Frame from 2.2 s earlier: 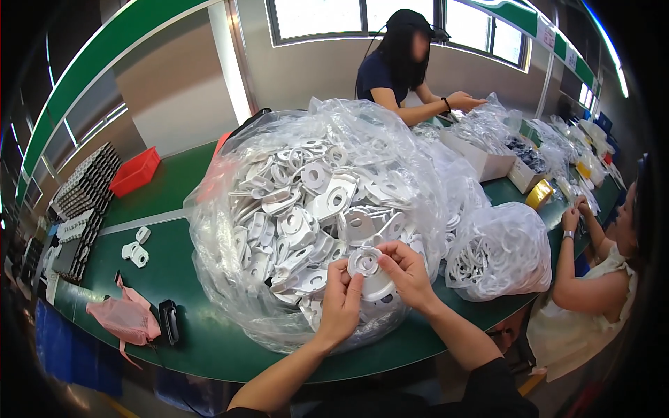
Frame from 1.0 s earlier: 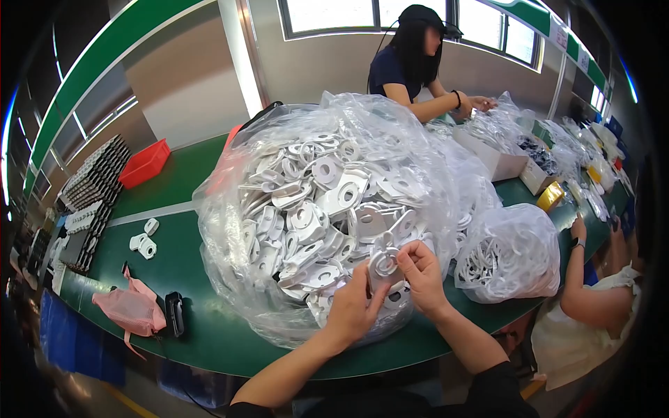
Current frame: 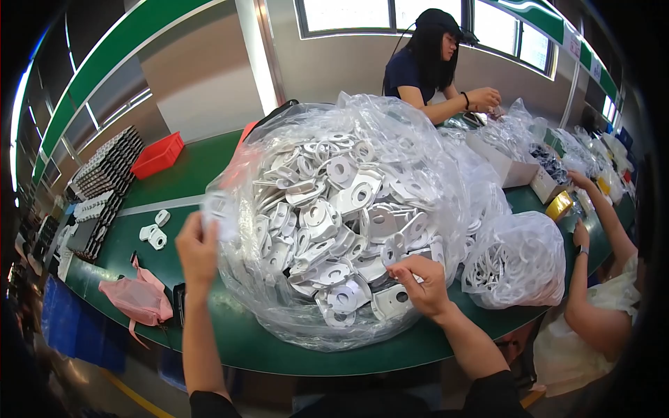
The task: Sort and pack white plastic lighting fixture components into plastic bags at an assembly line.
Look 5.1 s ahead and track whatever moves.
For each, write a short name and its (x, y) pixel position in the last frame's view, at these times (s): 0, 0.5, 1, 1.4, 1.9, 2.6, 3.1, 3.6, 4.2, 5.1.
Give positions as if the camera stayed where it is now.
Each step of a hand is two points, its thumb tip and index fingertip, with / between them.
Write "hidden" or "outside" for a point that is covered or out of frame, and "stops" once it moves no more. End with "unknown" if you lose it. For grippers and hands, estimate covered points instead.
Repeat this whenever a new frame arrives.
white plastic housing with round hole: (218, 214) (165, 247) stops
white plastic housing with round hole: hidden hidden hidden (367, 279) (398, 304) (390, 303) (391, 298) (396, 302) (396, 312) (392, 315)
white plastic disc with hole: hidden hidden hidden hidden (479, 245) (394, 290) (393, 286) (401, 290) (403, 299) (401, 308)
thin white plastic ring: hidden hidden hidden hidden hidden hidden (504, 263) (403, 289) (404, 298) (401, 308)
left hand: (218, 224)/(217, 224) (233, 220)/(211, 201) (328, 259)/(323, 253) (357, 261)/(370, 265) (384, 279)/(413, 287) (386, 287)/(399, 286) (394, 295)/(400, 282) (400, 314)/(406, 286) (401, 312)/(409, 291) (394, 300)/(384, 306)
right hand: (397, 270)/(393, 271) (397, 267)/(395, 260) (471, 249)/(476, 247) (474, 266)/(477, 257) (475, 253)/(478, 242) (497, 271)/(498, 269) (504, 264)/(507, 262) (427, 294)/(417, 288) (406, 292)/(402, 284) (401, 296)/(405, 293)

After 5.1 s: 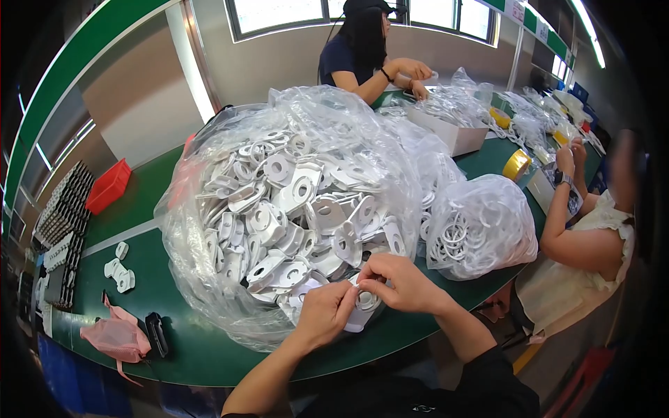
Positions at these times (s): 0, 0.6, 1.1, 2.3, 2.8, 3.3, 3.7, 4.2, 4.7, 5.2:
white plastic housing with round hole: (360, 305) (364, 316) (366, 303) (372, 287) (347, 287) (147, 269) stops
clear bag of thin white rings: (482, 226) (482, 226) (482, 226) (482, 226) (482, 226) (482, 226) (487, 221) (505, 228) (507, 234) (515, 205)
labelled clear bag for white discs: (433, 169) (433, 169) (433, 169) (433, 169) (433, 169) (433, 169) (433, 169) (433, 169) (432, 170) (437, 127)
white plastic disc with hole: (366, 297) (371, 309) (368, 290) (370, 283) (347, 273) hidden hidden hidden hidden hidden
thin white plastic ring: (366, 297) (371, 309) (368, 290) (370, 283) (347, 273) hidden hidden hidden hidden hidden
left hand: (357, 290)/(349, 298) (363, 299)/(357, 309) (353, 284)/(357, 294) (373, 306)/(363, 277) (327, 289)/(326, 259) (136, 267)/(140, 269) (189, 222)/(159, 197) (442, 226)/(454, 171) (421, 177)/(421, 165) (420, 77)/(413, 70)
right hand: (363, 285)/(366, 281) (370, 298)/(375, 295) (375, 275)/(368, 268) (375, 275)/(379, 281) (389, 289)/(385, 274) (431, 271)/(441, 209) (450, 236)/(452, 220) (507, 231)/(508, 227) (512, 244)/(515, 240) (537, 179)/(537, 178)

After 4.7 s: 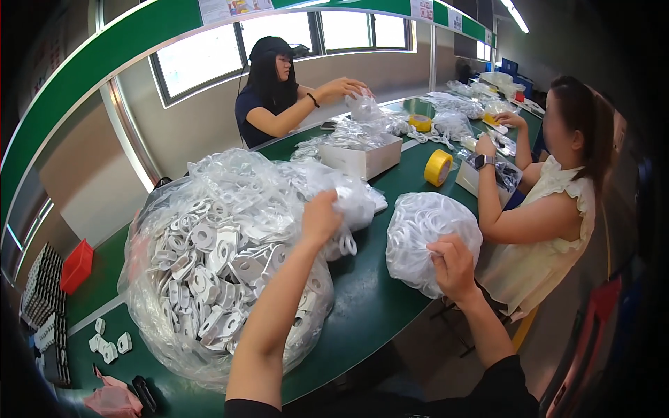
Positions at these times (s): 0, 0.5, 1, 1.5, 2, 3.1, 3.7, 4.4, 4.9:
clear bag of thin white rings: (433, 240) (435, 210) (377, 156) (351, 212) stops
labelled clear bag for white discs: (341, 204) (336, 163) (263, 101) (321, 134) (410, 263) (401, 267) (413, 260) stops
left hand: (337, 211)/(334, 200) (312, 119)/(306, 114) (238, 40)/(232, 35) (308, 80)/(311, 67) (386, 262)/(382, 253) (371, 341)/(372, 312) (337, 382)/(339, 373) (344, 378)/(343, 370) (362, 391)/(358, 384)
right hand: (435, 251)/(435, 247) (443, 182)/(444, 180) (384, 129)/(380, 123) (333, 264)/(328, 260) (394, 339)/(384, 338) (454, 240)/(454, 238) (475, 311)/(484, 302) (414, 364)/(417, 356) (465, 278)/(470, 271)

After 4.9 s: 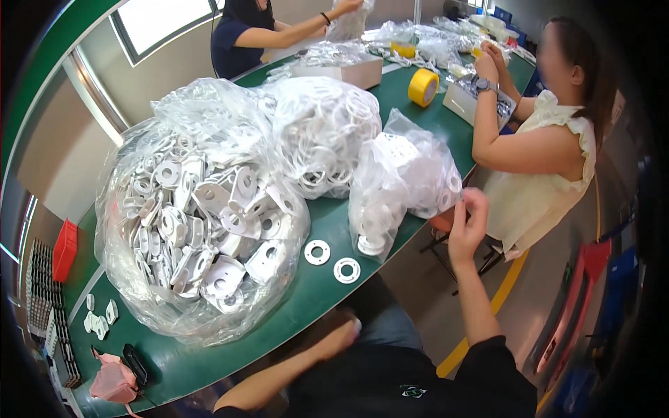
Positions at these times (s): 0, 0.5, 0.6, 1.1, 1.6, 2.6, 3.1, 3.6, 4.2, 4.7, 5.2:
large clear bag of white housings: (201, 213) (201, 213) (201, 213) (201, 213) (201, 213) (188, 200) stops
labelled clear bag for white discs: (400, 180) (396, 181) (400, 175) (361, 161) (377, 193) (364, 191) (376, 190) (364, 200) (380, 194) (351, 185) (346, 202)
white plastic disc with hole: (355, 326) (321, 238) (320, 238) hidden hidden (248, 240) (248, 240) (248, 240) (248, 240) hidden hidden
left hand: (352, 333)/(347, 325) (338, 257)/(328, 239) (348, 253)/(328, 228) (346, 240)/(307, 200) (361, 272)/(337, 214) (266, 222)/(260, 202) (301, 256)/(291, 224) outside (350, 279)/(353, 246) (329, 236)/(315, 212) (297, 270)/(276, 237)
right hand: (457, 203)/(462, 195) (431, 148)/(431, 148) (446, 136)/(444, 138) (393, 75)/(391, 78) (436, 152)/(438, 136) (359, 240)/(367, 187) (407, 195)/(422, 158) (391, 203)/(403, 178) (409, 200)/(432, 183) (361, 203)/(388, 192) (384, 159)/(397, 130)

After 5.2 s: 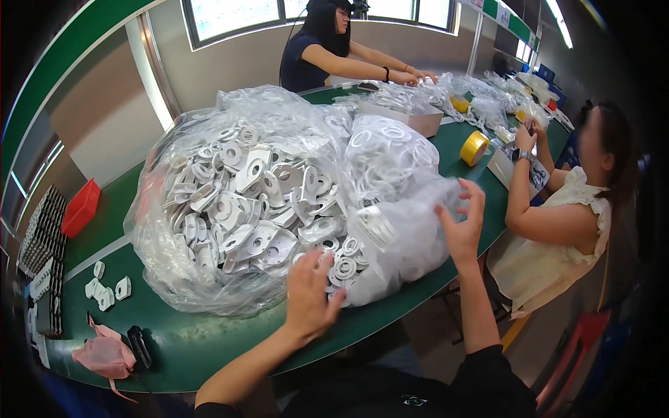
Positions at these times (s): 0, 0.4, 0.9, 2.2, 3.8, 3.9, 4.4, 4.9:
labelled clear bag for white discs: (399, 238) (403, 233) (295, 232) (357, 116) outside (149, 417) hidden hidden
left hand: (343, 292)/(333, 257) (382, 294)/(367, 259) (348, 299)/(310, 264) (365, 290)/(341, 247) outside outside/(143, 415) (109, 407)/(109, 402) (78, 381)/(67, 366)
right hand: (440, 207)/(456, 183) (435, 210)/(436, 205) (259, 204)/(267, 197) (407, 39)/(398, 36) (428, 264)/(440, 244) (439, 258)/(446, 242) (403, 264)/(427, 239) (385, 250)/(389, 232)

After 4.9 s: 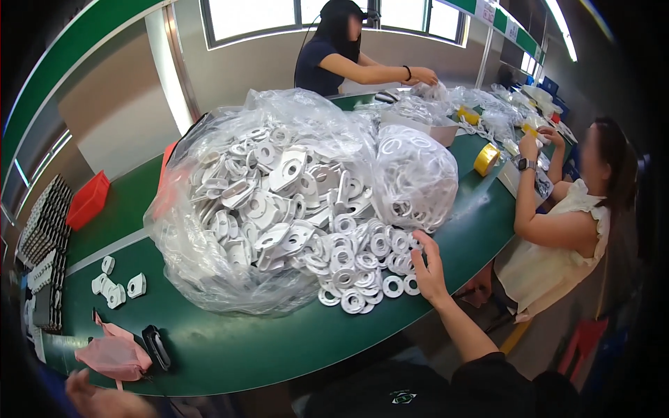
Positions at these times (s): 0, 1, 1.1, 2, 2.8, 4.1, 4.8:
white plastic housing with round hole: hidden hidden hidden hidden (304, 253) (328, 261) (339, 262)
clear bag of thin white rings: (414, 178) (431, 174) stops
white plastic disc with hole: hidden hidden hidden hidden (392, 237) (325, 250) (338, 251)
thin white plastic ring: hidden hidden hidden hidden hidden (407, 198) (339, 248)
left hand: (101, 393)/(85, 374) (375, 214)/(379, 179) (375, 217)/(377, 182) (269, 246)/(269, 231) (272, 245)/(300, 237) (319, 256)/(326, 246) (348, 272)/(338, 246)
right hand: (413, 253)/(416, 237) (438, 182)/(444, 171) (428, 187)/(431, 177) (364, 213)/(375, 209) (395, 242)/(386, 231) (413, 202)/(415, 203) (355, 242)/(352, 245)

